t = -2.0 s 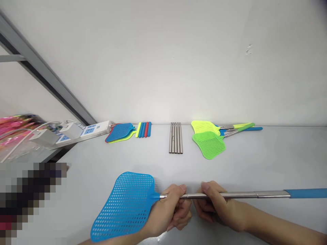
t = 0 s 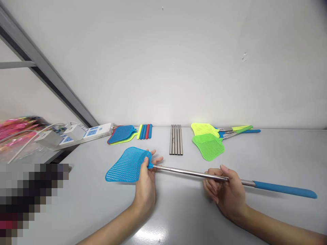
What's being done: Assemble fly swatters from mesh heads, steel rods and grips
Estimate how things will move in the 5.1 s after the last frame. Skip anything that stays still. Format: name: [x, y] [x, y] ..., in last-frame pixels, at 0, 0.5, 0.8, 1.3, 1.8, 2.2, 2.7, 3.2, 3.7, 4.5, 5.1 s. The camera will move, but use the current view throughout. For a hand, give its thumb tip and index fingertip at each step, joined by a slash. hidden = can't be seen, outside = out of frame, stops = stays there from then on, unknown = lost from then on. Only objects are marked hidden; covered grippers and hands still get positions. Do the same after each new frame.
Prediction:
blue fly swatter with steel rod: [199, 175] [197, 175] [197, 174] [198, 176] [199, 174] [199, 173] [199, 173] [199, 173] [198, 173] [194, 174] [193, 180]
left hand: [149, 157]/[152, 153] [149, 158]/[154, 151] [149, 159]/[154, 153] [149, 159]/[156, 153] [150, 155]/[156, 153] [152, 154]/[153, 153] [152, 154]/[154, 157] [152, 154]/[153, 156] [152, 155]/[153, 157] [150, 156]/[159, 157] [152, 161]/[161, 174]
right hand: [219, 165]/[219, 191] [209, 169]/[215, 191] [208, 168]/[214, 190] [207, 169]/[211, 191] [207, 168]/[212, 191] [208, 167]/[213, 188] [207, 168]/[212, 189] [208, 168]/[212, 189] [208, 168]/[213, 189] [209, 168]/[213, 190] [209, 175]/[220, 203]

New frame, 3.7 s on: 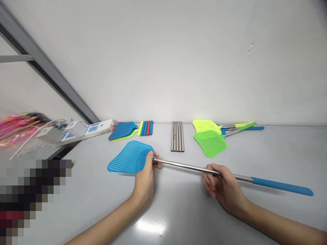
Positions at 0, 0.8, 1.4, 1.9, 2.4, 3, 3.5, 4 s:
blue fly swatter with steel rod: [200, 169] [196, 170] [194, 176] [197, 177] [194, 173] [195, 167] [215, 180] [213, 181]
left hand: [154, 151]/[154, 153] [151, 152]/[160, 153] [153, 157]/[162, 170] [153, 159]/[163, 170] [153, 158]/[163, 168] [155, 157]/[164, 165] [179, 174]/[196, 178] [197, 228]/[215, 203]
right hand: [210, 164]/[215, 185] [211, 164]/[215, 186] [211, 172]/[222, 199] [210, 171]/[221, 198] [207, 165]/[215, 196] [215, 171]/[208, 191] [197, 177]/[196, 190] [196, 179]/[198, 189]

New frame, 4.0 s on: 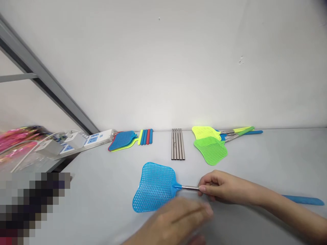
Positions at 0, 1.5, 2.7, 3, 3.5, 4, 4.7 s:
blue fly swatter with steel rod: [217, 191] [227, 222] [213, 193] [212, 197] [214, 204] [211, 192] [211, 174]
left hand: outside/[219, 217] [204, 233]/[194, 236] [177, 193]/[174, 205] [174, 198]/[176, 207] [179, 205]/[182, 213] [184, 194]/[178, 204] [171, 178]/[171, 183]
right hand: [200, 190]/[202, 200] [205, 228]/[216, 244] [216, 195]/[228, 205] [217, 199]/[228, 205] [215, 204]/[229, 211] [212, 190]/[218, 205] [225, 172]/[231, 184]

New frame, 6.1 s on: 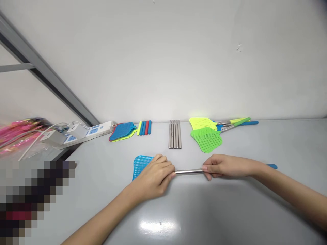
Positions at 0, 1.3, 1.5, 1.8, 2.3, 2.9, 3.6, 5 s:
blue fly swatter with steel rod: [200, 171] [198, 179] [199, 179] [199, 168] [197, 167] [196, 174] [182, 182] [183, 168]
left hand: [175, 173]/[170, 181] [177, 180]/[171, 187] [182, 183]/[174, 184] [175, 171]/[177, 173] [170, 169]/[166, 176] [173, 174]/[168, 180] [188, 186]/[181, 191] [173, 173]/[162, 181]
right hand: [202, 170]/[213, 182] [200, 180]/[209, 193] [199, 177]/[205, 193] [208, 168]/[214, 178] [211, 167]/[219, 178] [210, 174]/[221, 183] [202, 181]/[208, 199] [219, 156]/[222, 165]

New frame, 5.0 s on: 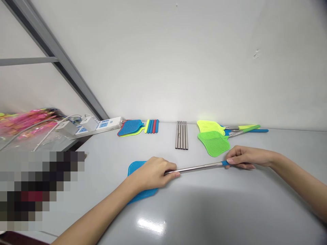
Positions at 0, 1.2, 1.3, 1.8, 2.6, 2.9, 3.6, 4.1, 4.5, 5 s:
blue fly swatter with steel rod: [189, 169] [190, 179] [189, 179] [184, 175] [179, 166] [179, 169] [179, 174] [179, 176] [178, 179] [174, 183]
left hand: [180, 173]/[168, 180] [188, 188]/[181, 183] [187, 187]/[180, 184] [182, 181]/[172, 181] [175, 167]/[165, 174] [177, 172]/[167, 179] [181, 176]/[171, 182] [182, 178]/[172, 186] [184, 182]/[175, 188] [186, 186]/[176, 192]
right hand: [227, 161]/[229, 170] [230, 167]/[233, 178] [228, 166]/[233, 179] [221, 163]/[228, 172] [216, 165]/[220, 170] [218, 168]/[221, 171] [213, 161]/[208, 163] [217, 159]/[204, 156] [214, 162]/[202, 160] [208, 172]/[198, 170]

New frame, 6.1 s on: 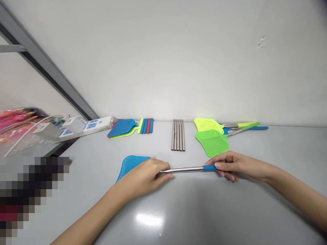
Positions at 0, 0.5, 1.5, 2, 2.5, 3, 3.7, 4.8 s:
blue fly swatter with steel rod: [174, 170] [182, 174] [180, 173] [182, 175] [183, 171] [182, 181] [181, 185] [178, 178]
left hand: [173, 175]/[167, 179] [177, 177]/[167, 185] [177, 177]/[167, 183] [178, 179]/[169, 185] [176, 176]/[167, 182] [178, 184]/[167, 192] [181, 188]/[171, 195] [179, 183]/[169, 188]
right hand: [215, 166]/[206, 169] [229, 157]/[233, 168] [228, 146]/[220, 144] [223, 168]/[222, 174] [224, 170]/[229, 178] [218, 181]/[225, 194] [214, 181]/[222, 201] [213, 173]/[214, 182]

